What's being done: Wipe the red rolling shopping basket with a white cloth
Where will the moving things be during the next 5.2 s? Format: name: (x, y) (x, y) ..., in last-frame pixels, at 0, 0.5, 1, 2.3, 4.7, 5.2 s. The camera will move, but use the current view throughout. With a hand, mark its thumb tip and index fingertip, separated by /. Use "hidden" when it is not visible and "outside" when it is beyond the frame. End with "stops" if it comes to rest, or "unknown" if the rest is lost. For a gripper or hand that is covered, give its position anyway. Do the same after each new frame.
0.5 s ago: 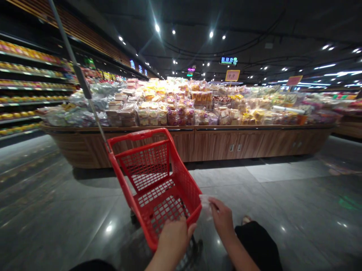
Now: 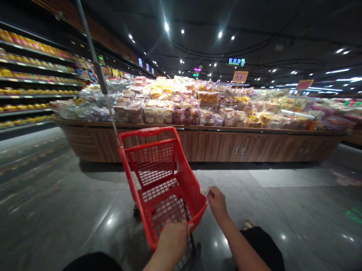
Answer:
red rolling shopping basket: (160, 182) (162, 184) (164, 183) (167, 187) hidden hidden
white cloth: (205, 193) (208, 205) (200, 208) (198, 214) (188, 189) (194, 158)
left hand: (190, 225)/(186, 230) (184, 230)/(180, 236) (182, 231)/(176, 237) (169, 241)/(164, 248) unknown
right hand: (208, 195)/(204, 196) (214, 207)/(211, 206) (202, 208)/(201, 209) (200, 216)/(201, 218) (194, 188)/(189, 188) (198, 158)/(195, 157)

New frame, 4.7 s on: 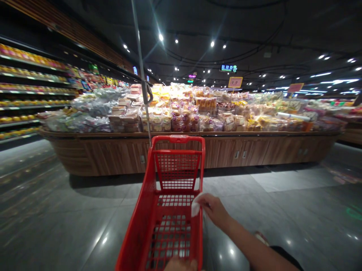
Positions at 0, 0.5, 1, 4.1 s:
white cloth: (196, 206) (198, 168) (198, 196) (202, 186)
right hand: (202, 204)/(197, 205) (203, 168)/(199, 167) (204, 190)/(199, 190) (207, 193)/(200, 187)

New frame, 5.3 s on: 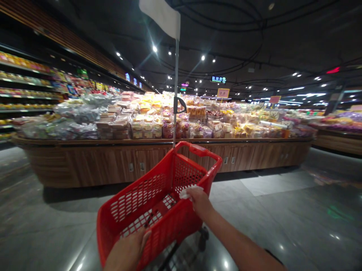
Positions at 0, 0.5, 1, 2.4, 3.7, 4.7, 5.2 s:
red rolling shopping basket: (161, 205) (158, 208) (156, 209) (154, 211) (149, 212) (140, 216) (143, 217)
white cloth: (187, 193) (197, 183) (207, 177) (209, 195) (209, 177) (214, 180) (208, 197)
left hand: (147, 232)/(145, 238) (137, 234)/(135, 240) (133, 229)/(129, 227) (174, 203)/(168, 210) (167, 210)/(161, 216) (161, 214)/(156, 218) (188, 200)/(182, 206)
right hand: (192, 194)/(185, 193) (205, 185)/(198, 182) (211, 180)/(204, 177) (212, 198)/(205, 194) (212, 172)/(210, 176) (217, 180)/(213, 175) (210, 202)/(208, 197)

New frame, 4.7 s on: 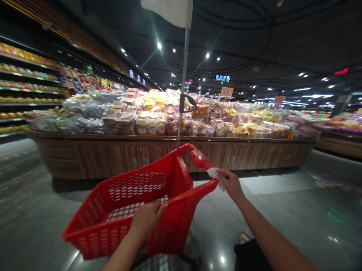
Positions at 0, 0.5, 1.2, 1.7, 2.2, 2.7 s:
red rolling shopping basket: (146, 205) (149, 205) (148, 206) (143, 208) (143, 211) (153, 197)
white cloth: (215, 175) (209, 190) (214, 187) (222, 183) (213, 182) (206, 184)
left hand: (165, 203)/(160, 207) (190, 192)/(185, 198) (191, 194)/(185, 200) (188, 198)/(182, 205) (181, 201)/(175, 208) (175, 203)/(169, 209)
right hand: (218, 175)/(214, 171) (211, 195)/(209, 190) (219, 187)/(219, 186) (223, 181)/(221, 180) (215, 180)/(212, 179) (209, 183)/(205, 182)

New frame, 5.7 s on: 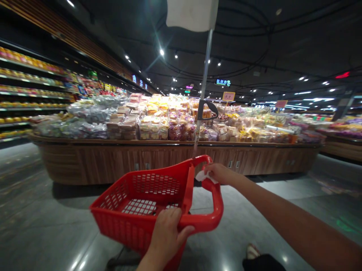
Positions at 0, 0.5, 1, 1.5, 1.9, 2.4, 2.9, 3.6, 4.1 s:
red rolling shopping basket: (159, 202) (163, 200) (167, 200) (173, 200) (173, 201) (175, 200) (175, 198) (172, 197) (168, 196)
white cloth: (203, 176) (206, 181) (209, 194) (213, 203) (208, 193) (209, 190) (202, 183) (201, 181) (178, 198)
left hand: (194, 226)/(183, 219) (180, 230)/(173, 217) (170, 228)/(169, 210) (189, 223)/(189, 207) (208, 215)/(192, 210) (190, 220)/(179, 221) (186, 223)/(178, 216) (181, 224)/(173, 216) (179, 228)/(173, 215)
right hand: (212, 173)/(206, 175) (216, 188)/(209, 188) (217, 206)/(212, 203) (215, 210)/(211, 206) (215, 202)/(212, 198) (214, 200)/(211, 196) (208, 184)/(203, 182) (206, 180)/(205, 184) (186, 190)/(183, 196)

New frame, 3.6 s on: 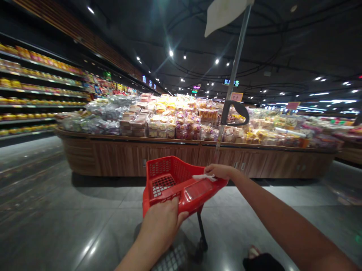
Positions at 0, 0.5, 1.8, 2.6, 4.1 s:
red rolling shopping basket: (177, 188) (174, 187) (177, 190) (182, 193) (181, 195)
white cloth: (204, 177) (183, 190) (209, 190) (219, 178) hidden
left hand: (184, 211)/(177, 204) (183, 214)/(178, 204) (176, 212)/(174, 200) (178, 209)/(170, 198) (178, 211)/(169, 202)
right hand: (209, 176)/(207, 180) (190, 183)/(187, 188) (217, 191)/(212, 194) (223, 177)/(222, 180) unknown

